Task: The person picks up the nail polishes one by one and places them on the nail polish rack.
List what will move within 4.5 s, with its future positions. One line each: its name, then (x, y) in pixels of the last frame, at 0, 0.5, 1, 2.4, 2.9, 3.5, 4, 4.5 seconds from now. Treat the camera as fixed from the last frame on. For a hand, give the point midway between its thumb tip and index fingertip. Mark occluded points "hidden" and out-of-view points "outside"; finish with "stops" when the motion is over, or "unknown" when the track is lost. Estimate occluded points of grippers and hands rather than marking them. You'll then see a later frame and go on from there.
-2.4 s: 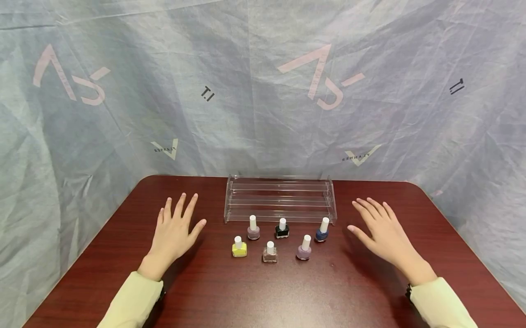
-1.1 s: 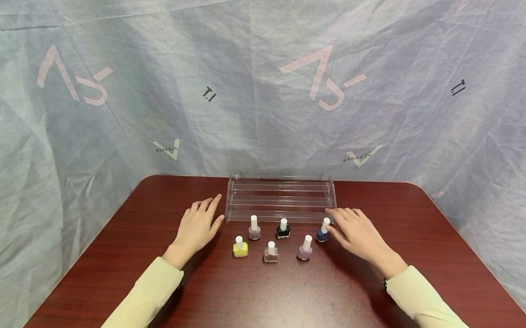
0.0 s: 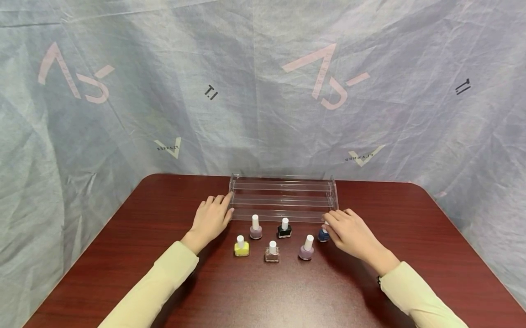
blue nail polish bottle: (325, 231) (325, 232) (324, 229) (299, 200) (291, 192) (280, 186) (271, 181) (264, 175)
right hand: (324, 225) (325, 226) (325, 222) (299, 193) (290, 187) (278, 179) (270, 173) (263, 169)

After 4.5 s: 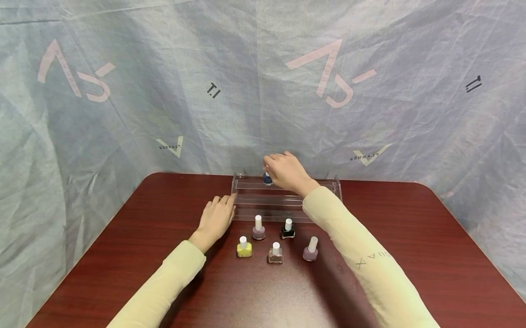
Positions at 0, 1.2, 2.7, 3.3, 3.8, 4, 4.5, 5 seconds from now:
right hand: (266, 169) (260, 168) (258, 168) (260, 165) (267, 168) (270, 172) (275, 181) (280, 192)

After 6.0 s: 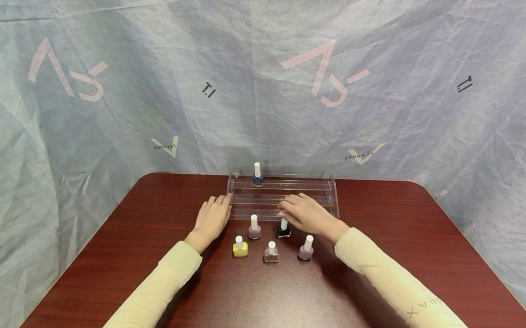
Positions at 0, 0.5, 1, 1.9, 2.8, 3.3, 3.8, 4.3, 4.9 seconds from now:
black nail polish bottle: (284, 229) (284, 229) (284, 229) (284, 229) (285, 227) (287, 221) (290, 212) (294, 205) (300, 194)
right hand: (281, 214) (281, 220) (283, 225) (283, 224) (285, 222) (288, 217) (291, 209) (295, 200) (302, 188)

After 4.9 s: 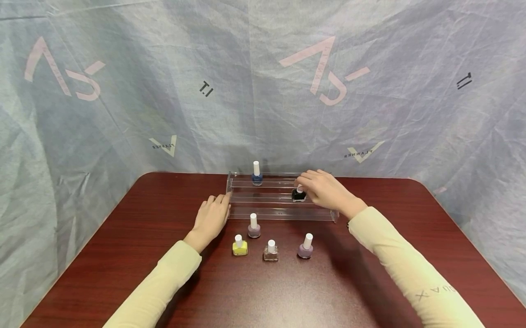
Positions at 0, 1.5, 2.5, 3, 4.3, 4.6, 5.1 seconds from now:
black nail polish bottle: (299, 193) (304, 171) (305, 173) (304, 177) stops
right hand: (302, 187) (306, 166) (306, 168) (306, 172) (304, 173) (304, 172) (304, 168)

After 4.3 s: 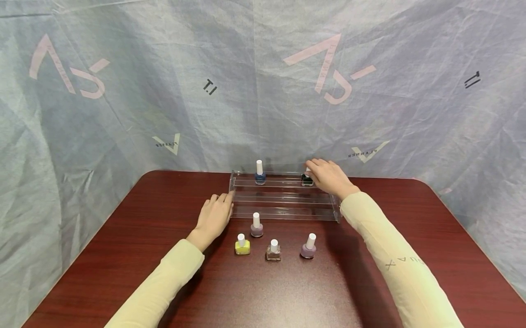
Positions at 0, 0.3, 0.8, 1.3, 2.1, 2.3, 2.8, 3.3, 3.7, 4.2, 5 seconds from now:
right hand: (308, 172) (307, 171) (308, 167) (309, 178) (308, 200) (307, 206) (307, 216) (308, 221) (306, 228) (305, 237) (306, 242)

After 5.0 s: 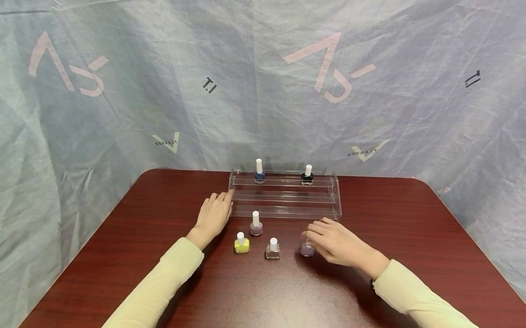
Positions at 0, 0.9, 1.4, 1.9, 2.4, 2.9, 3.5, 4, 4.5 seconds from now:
purple nail polish bottle: (308, 246) (308, 246) (308, 243) (308, 236) (303, 231) (297, 225) (291, 215) (284, 206) (278, 199)
right hand: (305, 241) (307, 241) (309, 237) (307, 231) (302, 225) (297, 219) (290, 210) (283, 202) (278, 193)

